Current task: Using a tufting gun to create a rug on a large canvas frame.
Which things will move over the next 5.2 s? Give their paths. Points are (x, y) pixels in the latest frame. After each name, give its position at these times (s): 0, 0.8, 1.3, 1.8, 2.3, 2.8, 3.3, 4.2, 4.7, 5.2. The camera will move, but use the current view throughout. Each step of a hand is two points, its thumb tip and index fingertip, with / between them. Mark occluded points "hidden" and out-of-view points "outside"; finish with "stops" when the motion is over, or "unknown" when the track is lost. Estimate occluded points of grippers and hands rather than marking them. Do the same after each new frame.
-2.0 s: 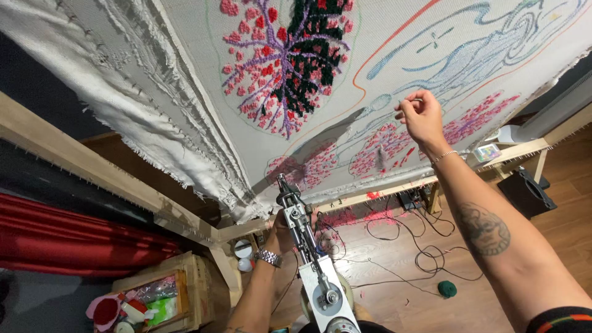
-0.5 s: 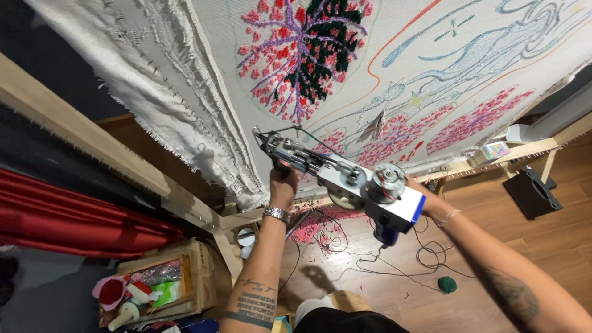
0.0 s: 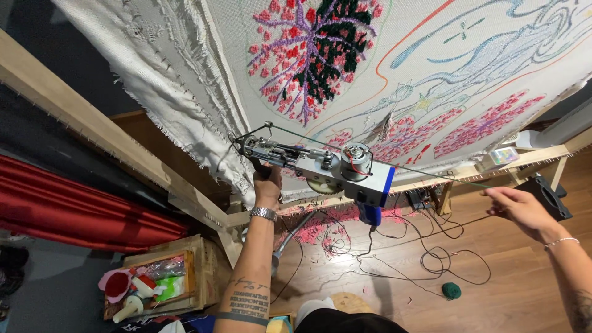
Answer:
silver and blue tufting gun: (329, 171) (334, 174) (334, 173) (350, 171) (356, 160) (377, 165) (374, 161) (360, 161) (364, 170) (359, 163)
dark green yarn strand: (430, 175) (442, 177) (444, 177) (321, 179) stops
left hand: (277, 164)/(277, 172) (285, 168)/(284, 173) (285, 168)/(283, 174) (299, 165)/(301, 170) (305, 155)/(306, 160) (322, 144)/(322, 149) (327, 140)/(324, 145) (319, 139)/(316, 144) (321, 147)/(314, 157) (317, 141)/(314, 143)
right hand: (492, 192)/(481, 194) (535, 196)/(526, 200) (542, 198)/(535, 203) (433, 198)/(422, 176) (390, 211)/(380, 194) (389, 207)/(392, 205) (381, 208)/(379, 198) (366, 207)/(367, 204) (370, 218)/(373, 210) (361, 211)/(364, 208)

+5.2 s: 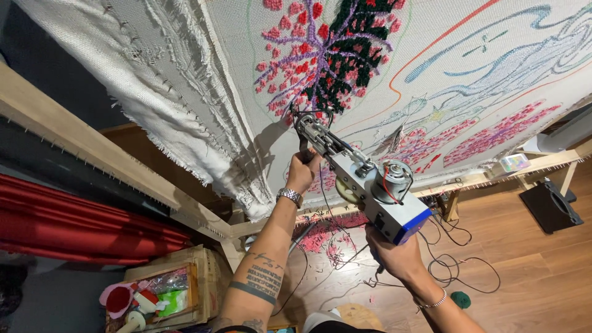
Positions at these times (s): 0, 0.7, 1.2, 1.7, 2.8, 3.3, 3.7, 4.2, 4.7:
silver and blue tufting gun: (364, 179) (326, 170) (326, 172) (323, 172) (325, 169) (325, 169) (327, 169) (325, 168) (334, 170)
left hand: (319, 154)/(316, 156) (277, 141)/(268, 141) (270, 132)/(259, 127) (266, 130)/(256, 122) (265, 129)/(257, 120) (270, 125)/(258, 125) (267, 123)/(257, 121) (267, 125)/(257, 126) (273, 131)/(263, 132)
right hand: (367, 231)/(370, 228) (327, 223)/(333, 205) (320, 226)/(324, 214) (320, 225)/(326, 209) (323, 226)/(323, 220) (323, 224)/(323, 215) (323, 225)/(324, 216) (322, 223)/(321, 215) (336, 224)/(339, 215)

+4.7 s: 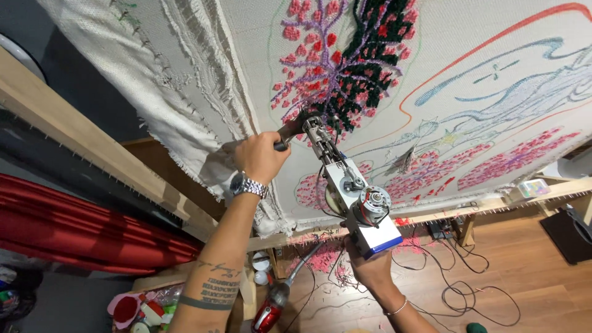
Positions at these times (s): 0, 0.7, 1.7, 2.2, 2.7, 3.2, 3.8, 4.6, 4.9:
silver and blue tufting gun: (348, 186) (394, 201) (405, 197) (416, 202) (441, 210) (446, 212) (443, 213) (450, 208) (447, 208)
dark green yarn strand: (317, 192) (317, 192) (317, 192) (317, 192) (317, 192) (317, 192) (411, 230) (409, 236) (408, 238)
left hand: (290, 146)/(281, 146) (324, 171)/(319, 183) (306, 113)/(306, 107) (307, 128)/(299, 124) (305, 119)/(295, 121) (353, 203)/(355, 198) (389, 203)/(392, 196) (412, 219)/(417, 221) (410, 223)/(415, 228)
right hand: (348, 241)/(352, 232) (400, 264)/(399, 247) (412, 259)/(407, 245) (425, 265)/(423, 249) (449, 279)/(442, 260) (463, 278)/(455, 262) (468, 282)/(455, 263) (473, 281)/(465, 258) (470, 280)/(462, 259)

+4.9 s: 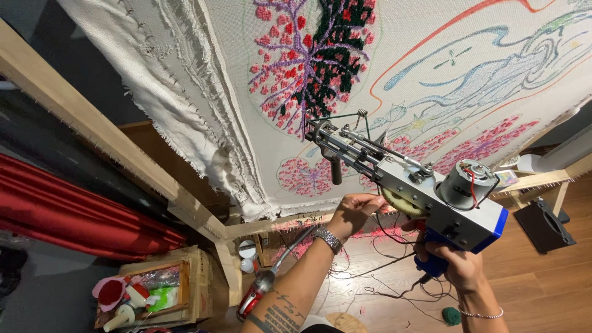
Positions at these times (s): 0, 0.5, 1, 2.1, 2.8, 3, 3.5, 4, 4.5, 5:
silver and blue tufting gun: (413, 184) (411, 186) (386, 183) (377, 178) (376, 178) (376, 181) (361, 179) (356, 179) (344, 168) (329, 164)
dark green yarn strand: (379, 215) (367, 204) (355, 200) (340, 194) (324, 201) (325, 200) (323, 194) (317, 196) (318, 192) (286, 179)
left hand: (381, 201)/(386, 206) (357, 187)/(345, 196) (340, 175)/(340, 173) (327, 178)/(325, 181) (333, 171)/(334, 175) (333, 171)/(331, 173) (324, 166)/(318, 162) (322, 165)/(317, 161) (314, 153)/(311, 152) (285, 140)/(274, 148)
right hand: (432, 248)/(426, 230) (431, 250)/(427, 235) (418, 238)/(417, 229) (416, 225)/(413, 219) (399, 227)/(392, 213) (391, 231)/(389, 217) (370, 233)/(370, 219) (366, 231)/(364, 214) (352, 215)/(354, 201) (328, 211)/(331, 196)

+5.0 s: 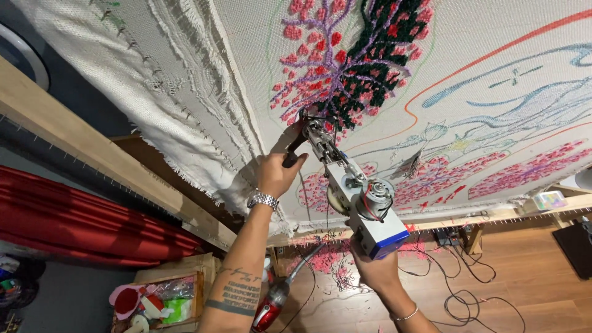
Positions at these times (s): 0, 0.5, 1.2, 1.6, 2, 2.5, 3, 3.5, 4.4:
silver and blue tufting gun: (353, 187) (346, 187) (344, 188) (343, 187) (344, 186) (363, 187) (400, 191) (423, 203) (408, 194)
dark green yarn strand: (305, 199) hidden hidden hidden hidden (337, 207) (338, 215) (343, 224) (341, 221)
left hand: (306, 157)/(294, 164) (302, 155)/(288, 164) (295, 151)/(277, 159) (296, 148)/(275, 151) (296, 148)/(276, 148) (314, 163)/(315, 162) (352, 180)/(358, 181) (362, 187)/(366, 192) (354, 183)/(360, 185)
right hand: (350, 240)/(355, 223) (345, 245)/(350, 227) (335, 249)/(337, 243) (336, 246)/(338, 241) (339, 244)/(344, 231) (369, 248)/(374, 236) (414, 254)/(416, 240) (436, 270)/(433, 251) (417, 257)/(409, 234)

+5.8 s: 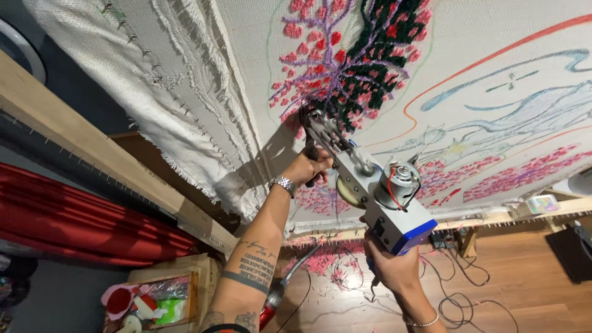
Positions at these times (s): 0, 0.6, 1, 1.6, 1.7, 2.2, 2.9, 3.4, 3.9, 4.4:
silver and blue tufting gun: (365, 180) (409, 191) (413, 195) (399, 194) (397, 192) (364, 184) (343, 181) (343, 184) (348, 186) (402, 192)
dark green yarn strand: (336, 203) (344, 211) (341, 214) (342, 215) (339, 212) (331, 209) (302, 195) (300, 196) (302, 195) (345, 208)
left hand: (333, 161)/(329, 163) (353, 175)/(359, 178) (357, 182)/(360, 186) (351, 186)/(352, 186) (351, 186)/(349, 183) (334, 167)/(328, 165) (309, 150)/(306, 150) (310, 149)/(311, 154) (313, 151)/(312, 156) (355, 172)/(356, 177)
right hand: (367, 238)/(366, 225) (418, 255)/(412, 236) (424, 262)/(420, 243) (410, 257)/(401, 235) (407, 254)/(402, 236) (366, 244)/(367, 237) (336, 240)/(337, 232) (337, 246)/(344, 236) (344, 247)/(353, 237) (409, 256)/(408, 242)

